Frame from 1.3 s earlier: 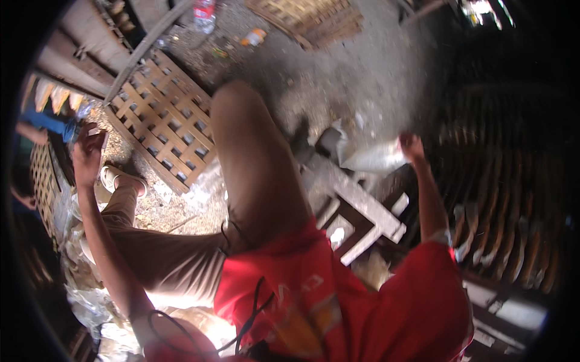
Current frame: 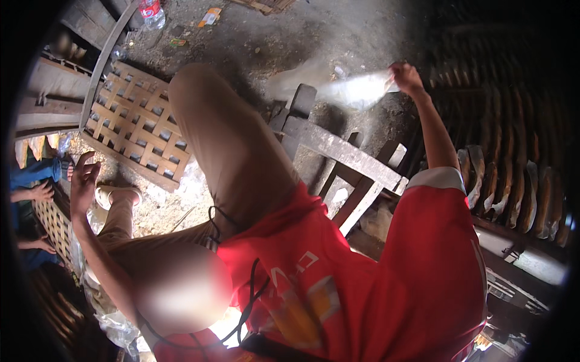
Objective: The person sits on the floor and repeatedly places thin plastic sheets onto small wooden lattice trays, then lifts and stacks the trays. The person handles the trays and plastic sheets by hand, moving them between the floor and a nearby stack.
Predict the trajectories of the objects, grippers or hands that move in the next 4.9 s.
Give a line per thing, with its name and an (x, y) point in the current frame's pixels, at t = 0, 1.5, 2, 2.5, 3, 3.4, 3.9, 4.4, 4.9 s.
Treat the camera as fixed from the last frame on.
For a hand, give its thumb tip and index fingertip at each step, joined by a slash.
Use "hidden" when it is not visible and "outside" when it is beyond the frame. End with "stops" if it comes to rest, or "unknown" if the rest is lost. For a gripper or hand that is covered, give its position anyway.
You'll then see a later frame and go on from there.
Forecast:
clear plastic sheet: (349, 91) (444, 15) (363, 72) (178, 15) (88, 133) (104, 141) (78, 135) (101, 97) (134, 137)
left hand: (99, 163)/(97, 150) (107, 168)/(104, 156) (109, 165)/(106, 153) (92, 135)/(87, 121) (102, 141)/(99, 126) (78, 157)/(74, 160) unknown
right hand: (400, 75)/(403, 75) (446, 46)/(446, 41) (391, 16)/(390, 14) (120, 1)/(119, 2) (54, 124)/(54, 120) (122, 57)/(120, 51) unknown

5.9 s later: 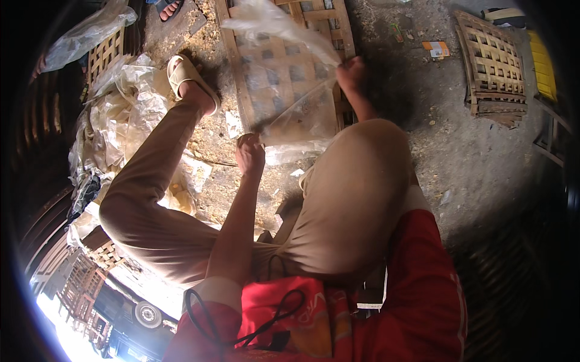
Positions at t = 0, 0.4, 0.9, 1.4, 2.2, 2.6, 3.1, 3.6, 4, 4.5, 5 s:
clear plastic sheet: (285, 72) (289, 59) (297, 63) (309, 60) (316, 65) (308, 74) (307, 78) (270, 108) (270, 108) (270, 108) (310, 65)
left hand: (255, 139)/(257, 134) (257, 144)/(261, 132) (262, 143)/(264, 135) (240, 117)/(264, 125) (284, 140)/(275, 132) (270, 143)/(270, 124) (266, 143)/(267, 116) (196, 51)/(199, 51) (209, 5)/outside outside (272, 29)/(277, 14)
right hand: (335, 65)/(342, 61) (313, 87)/(308, 73) (343, 95)/(339, 69) (343, 91)/(342, 84) (335, 77)/(319, 69) (342, 128)/(338, 119) (335, 112)/(347, 104) (353, 128)/(357, 113) (357, 113)/(363, 100) (352, 89)/(358, 79) (342, 56)/(351, 55)

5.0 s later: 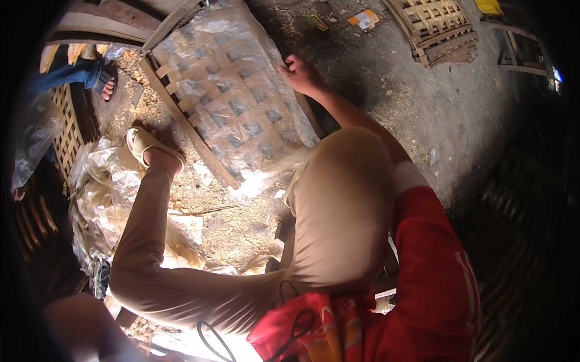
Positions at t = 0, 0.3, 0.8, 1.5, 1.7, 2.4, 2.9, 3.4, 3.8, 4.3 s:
clear plastic sheet: (237, 98) (232, 94) (231, 100) (230, 89) stops
wooden lattice tray: (430, 16) (430, 16) (430, 16) (430, 16) (430, 16) (430, 16) (444, 9) (440, 1) (447, 2) (508, 95)
left hand: (193, 78)/(195, 60) (207, 101)/(205, 81) (206, 109)/(204, 85) (165, 94)/(162, 56) (89, 146)/(79, 94) (137, 151)/(135, 118) (147, 149)/(146, 112) (147, 152)/(142, 115) (149, 147)/(148, 110) (143, 144)/(142, 110)
right hand: (279, 68)/(288, 63) (278, 58)/(285, 58) (272, 48)/(283, 47) (257, 127)/(250, 102) (247, 132)/(236, 109) (420, 47)/(416, 46) (445, 42)/(436, 38) (448, 34)/(444, 32) (461, 30)/(457, 28) (507, 152)/(502, 143)

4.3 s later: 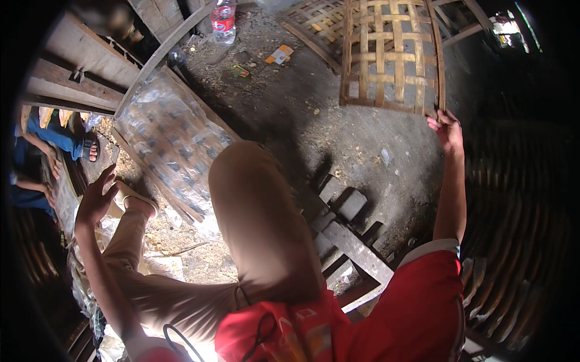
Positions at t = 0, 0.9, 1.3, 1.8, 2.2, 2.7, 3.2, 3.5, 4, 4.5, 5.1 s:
wooden lattice tray: (391, 52) (360, 125) (374, 131) (356, 140) (362, 146) (362, 143) (356, 151) (356, 154) (356, 148) (349, 148) (378, 142)
left hand: (117, 187)/(114, 164) (151, 227)/(145, 203) (151, 224)/(146, 199) (153, 226)/(147, 202) (154, 221)/(148, 197) (152, 225)/(146, 200) stops
right hand: (438, 110)/(432, 106) (373, 126)/(383, 124) (396, 130)/(404, 124) (373, 135)/(378, 130) (381, 141)/(388, 135) (384, 142)/(388, 135) (381, 144)/(383, 136) (379, 148)/(382, 135) (384, 144)/(387, 139) (379, 143)/(383, 137) (413, 135)/(417, 125)

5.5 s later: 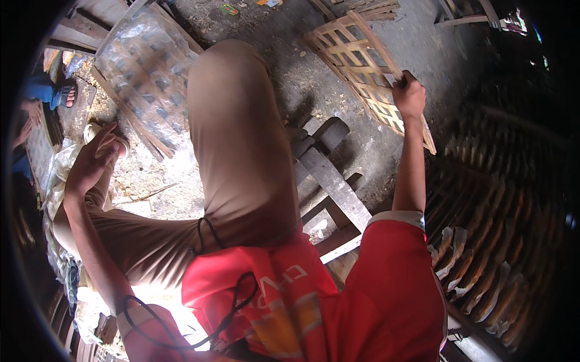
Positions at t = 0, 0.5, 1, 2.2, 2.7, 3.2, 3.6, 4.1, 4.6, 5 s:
wooden lattice tray: (364, 74) (349, 78) (344, 83) (106, 39) (111, 67) (113, 92) (126, 96) (147, 81) (160, 72) (153, 73)
left hand: (114, 147)/(116, 122) (113, 147)/(116, 124) (113, 148)/(116, 124) (37, 107)/(43, 102) (61, 109)/(73, 102) (60, 119)/(72, 117) (79, 115)/(90, 115) (99, 102)/(109, 103) (121, 93)/(107, 98) (58, 130)/(50, 119)
right hand: (396, 82)/(400, 76) (381, 85)/(382, 75) (369, 89)/(372, 81) outside (175, 3)/outside (169, 20)/outside (162, 2)/outside outside (179, 1)/outside (179, 14)/(193, 29)

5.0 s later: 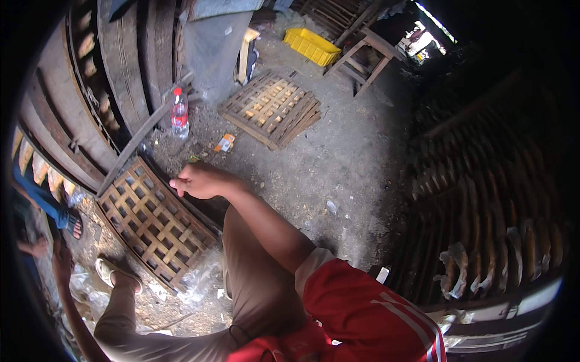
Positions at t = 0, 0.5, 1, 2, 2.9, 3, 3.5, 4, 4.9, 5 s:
yellowish translucent plastic sheet: hidden hidden (131, 351) (131, 351) outside outside hidden (120, 242) (133, 217) (133, 216)
left hand: (65, 254)/(56, 240) (150, 354)/(138, 346) outside outside outside outside unknown
right hand: (171, 183)/(181, 193) (190, 187)/(196, 179) (200, 176)/(204, 168) (199, 181)/(202, 173) (180, 187)/(181, 179) (185, 190)/(186, 181) (180, 197)/(179, 184) (128, 226)/(111, 189) (156, 199)/(154, 183) (172, 184)/(170, 166)

